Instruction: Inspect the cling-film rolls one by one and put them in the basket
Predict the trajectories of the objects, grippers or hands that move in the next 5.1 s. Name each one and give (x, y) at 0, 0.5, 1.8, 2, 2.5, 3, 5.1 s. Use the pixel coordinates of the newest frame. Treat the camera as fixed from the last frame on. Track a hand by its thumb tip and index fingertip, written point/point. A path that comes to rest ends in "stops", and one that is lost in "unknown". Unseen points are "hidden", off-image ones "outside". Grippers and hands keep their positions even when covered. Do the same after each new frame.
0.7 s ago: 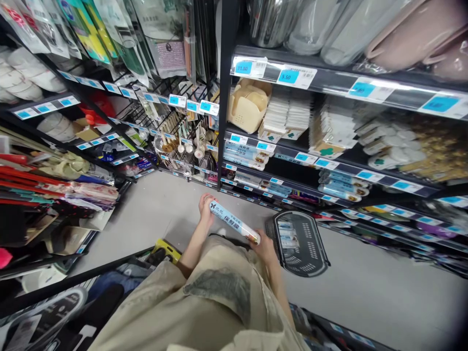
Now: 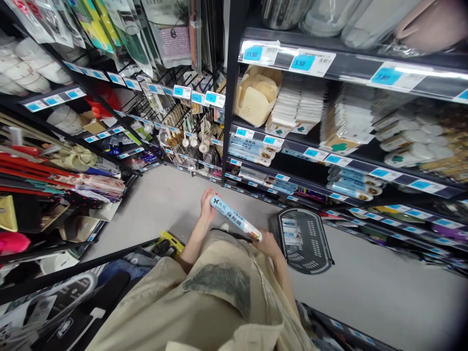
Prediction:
left hand: (216, 192)/(213, 189) (225, 192)/(221, 191) (222, 196)/(218, 194) stops
right hand: (255, 241)/(254, 237) (257, 247)/(258, 243) (258, 249)/(259, 245) (257, 251)/(259, 247) (257, 251)/(259, 246) (257, 246)/(259, 241) (255, 247)/(257, 240)

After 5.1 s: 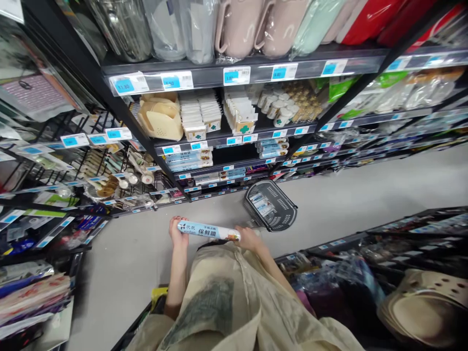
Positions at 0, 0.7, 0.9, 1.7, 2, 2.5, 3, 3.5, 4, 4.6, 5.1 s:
blue and white cling-film roll: (209, 231) (216, 224) (217, 228) (216, 234) (213, 238) (209, 234) (208, 234) (212, 228) (211, 229) (216, 223) (225, 218)
left hand: (181, 219)/(176, 218) (186, 217)/(182, 214) (186, 219)/(180, 216) (181, 222)/(178, 224) (178, 221)/(175, 223) (173, 218)/(171, 220) (172, 215)/(170, 216) (177, 216)/(174, 216) (179, 220)/(173, 219) (182, 217)/(178, 211) (189, 215)/(190, 213)
right hand: (236, 241)/(235, 234) (246, 228)/(242, 221) (243, 234)/(240, 224) (244, 238)/(241, 232) (239, 248)/(236, 240) (237, 242)/(235, 235) (236, 242)/(233, 235) (238, 230)/(236, 225) (238, 231)/(235, 226) (241, 228)/(242, 218) (259, 213)/(251, 215)

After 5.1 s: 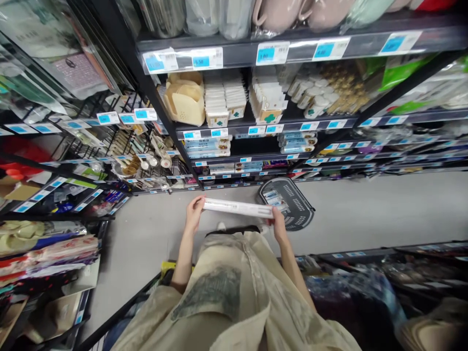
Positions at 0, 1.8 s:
blue and white cling-film roll: (238, 208) (253, 220)
left hand: (204, 200)/(204, 198) (226, 209)/(227, 214)

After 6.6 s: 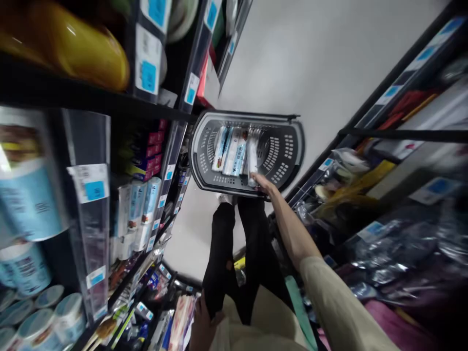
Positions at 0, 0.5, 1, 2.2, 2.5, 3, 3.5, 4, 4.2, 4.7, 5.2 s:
blue and white cling-film roll: (252, 159) (267, 232) (224, 289) outside outside outside outside outside outside outside outside
left hand: (218, 315)/(207, 289) (231, 333)/(217, 294) outside/(185, 309) outside outside outside outside outside outside outside outside
right hand: (249, 176)/(249, 180) (265, 260)/(277, 257) (247, 330)/(248, 305) unknown

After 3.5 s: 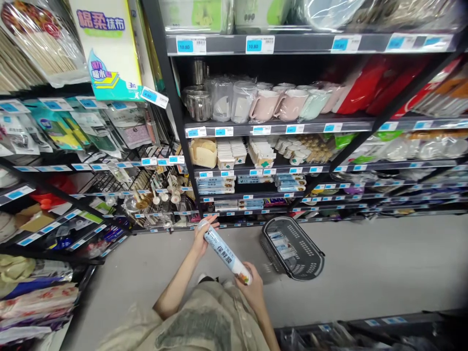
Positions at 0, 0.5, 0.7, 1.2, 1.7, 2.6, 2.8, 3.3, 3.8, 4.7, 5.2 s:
blue and white cling-film roll: (227, 253) (243, 260) (249, 263) (245, 260) (249, 260) (243, 256) (245, 263) (248, 264) (249, 261) (246, 264) (256, 265)
left hand: (209, 223)/(210, 217) (219, 231)/(219, 228) (227, 234)/(228, 233) (222, 234)/(222, 233) (220, 234)/(221, 235) (215, 238)/(211, 232) (218, 238)/(214, 235) (221, 238)/(216, 236) (220, 239)/(215, 235) (216, 249)/(216, 235) (220, 250)/(221, 237)
right hand: (238, 277)/(244, 265) (273, 273)/(266, 272) (282, 280)/(276, 278) (280, 274)/(276, 270) (291, 268)/(287, 263) (279, 263)/(276, 265) (280, 267)/(277, 270) (281, 275)/(283, 275) unknown

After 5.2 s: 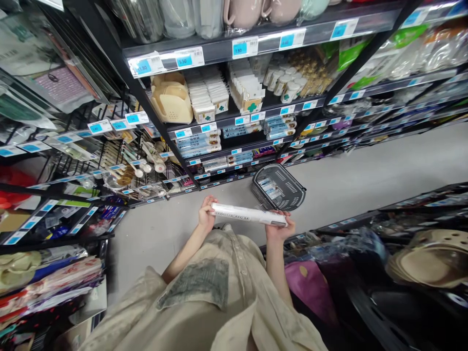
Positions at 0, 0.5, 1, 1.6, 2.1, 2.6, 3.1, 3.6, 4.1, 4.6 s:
blue and white cling-film roll: (249, 214) (244, 218) (245, 220) (237, 205) (247, 208) (262, 211) (274, 163) hidden hidden hidden
left hand: (212, 210)/(212, 197) (206, 198)/(210, 198) (205, 199)/(209, 204) (206, 198)/(206, 192) (215, 194)/(217, 199) (247, 212)/(250, 207) (263, 166)/(267, 161) (257, 132)/(256, 131) stops
right hand: (285, 219)/(289, 217) (275, 214)/(276, 216) (282, 215)/(279, 216) (270, 207)/(268, 208) (286, 206)/(280, 206) unknown

